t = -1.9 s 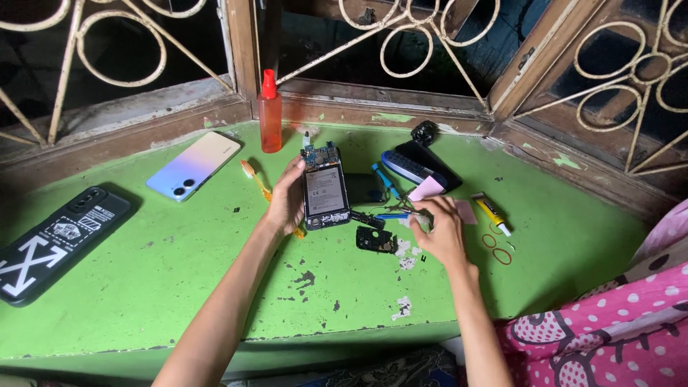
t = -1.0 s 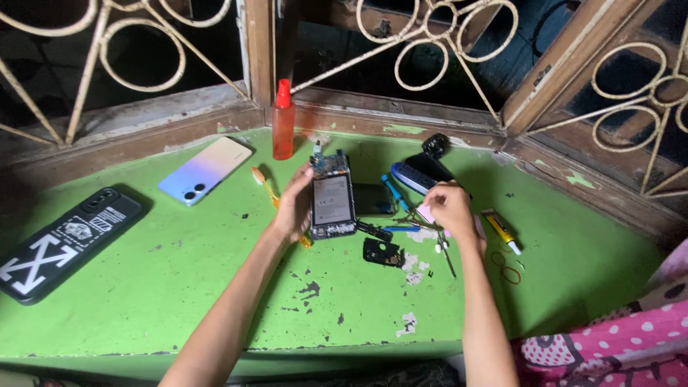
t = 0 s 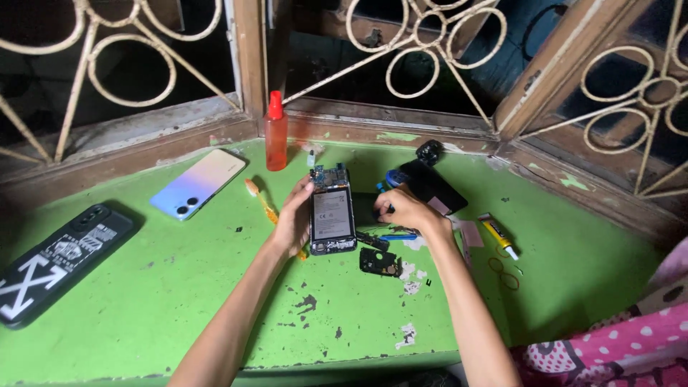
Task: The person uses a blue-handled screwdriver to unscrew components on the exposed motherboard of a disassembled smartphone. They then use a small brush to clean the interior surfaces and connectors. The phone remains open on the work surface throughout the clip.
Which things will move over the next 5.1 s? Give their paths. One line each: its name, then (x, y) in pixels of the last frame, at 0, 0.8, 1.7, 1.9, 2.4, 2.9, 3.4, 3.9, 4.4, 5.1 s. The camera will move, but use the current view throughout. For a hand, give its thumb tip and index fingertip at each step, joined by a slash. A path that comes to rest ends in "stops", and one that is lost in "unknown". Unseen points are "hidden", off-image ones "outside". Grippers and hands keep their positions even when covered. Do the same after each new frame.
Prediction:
left hand: (313, 184)/(316, 175) (336, 233)/(323, 181) (340, 241)/(319, 177) (341, 242)/(318, 178) (342, 241)/(320, 179) (342, 241)/(319, 179) (337, 231)/(314, 177) (339, 229)/(318, 176) (330, 230)/(311, 174) (336, 232)/(317, 176)
right hand: (383, 222)/(378, 216) (384, 226)/(385, 215) (362, 239)/(356, 238) (361, 240)/(356, 241) (361, 243)/(358, 245) (361, 244)/(359, 251) (360, 247)/(364, 257) (360, 247)/(356, 253) (358, 251)/(359, 258) (358, 245)/(359, 251)

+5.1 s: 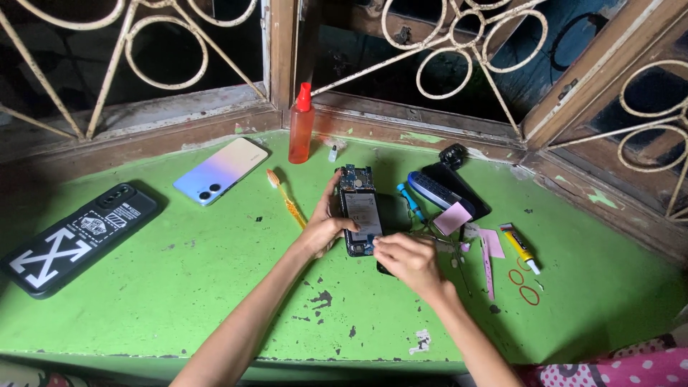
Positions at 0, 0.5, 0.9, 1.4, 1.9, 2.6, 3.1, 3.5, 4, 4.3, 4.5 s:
blue plastic pry pick: (371, 240) (395, 221) (396, 223) (394, 224) stops
left hand: (356, 230)/(340, 172) (364, 246)/(336, 164) (365, 250)/(343, 165) (364, 247)/(346, 161) (365, 250)/(342, 165) (368, 250)/(344, 165) (361, 249)/(340, 166) (367, 251)/(340, 164) (369, 252)/(341, 164) (372, 251)/(341, 163) (375, 250)/(339, 162)
right hand: (377, 245)/(378, 252) (394, 229)/(399, 220) (394, 229)/(401, 226) (391, 231)/(396, 226) (393, 227)/(398, 223) (390, 228)/(397, 223) (390, 230)/(395, 225) (391, 231)/(395, 225) (389, 231)/(394, 227) (387, 228)/(393, 222) (385, 223)/(391, 216)

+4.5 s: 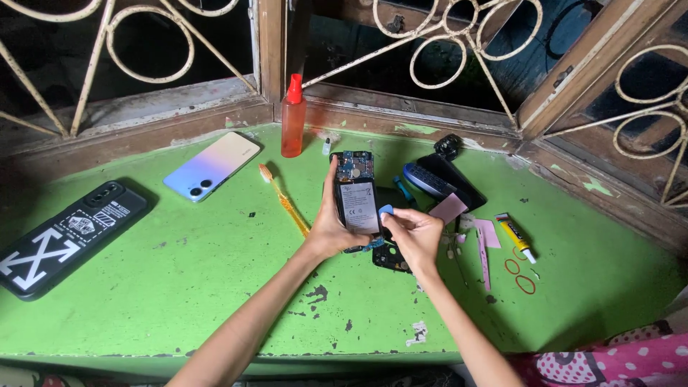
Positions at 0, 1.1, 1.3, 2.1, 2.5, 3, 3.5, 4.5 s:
blue plastic pry pick: (386, 212) (386, 211) (386, 211) (387, 207) (384, 209) (387, 207) (388, 205) (392, 198)

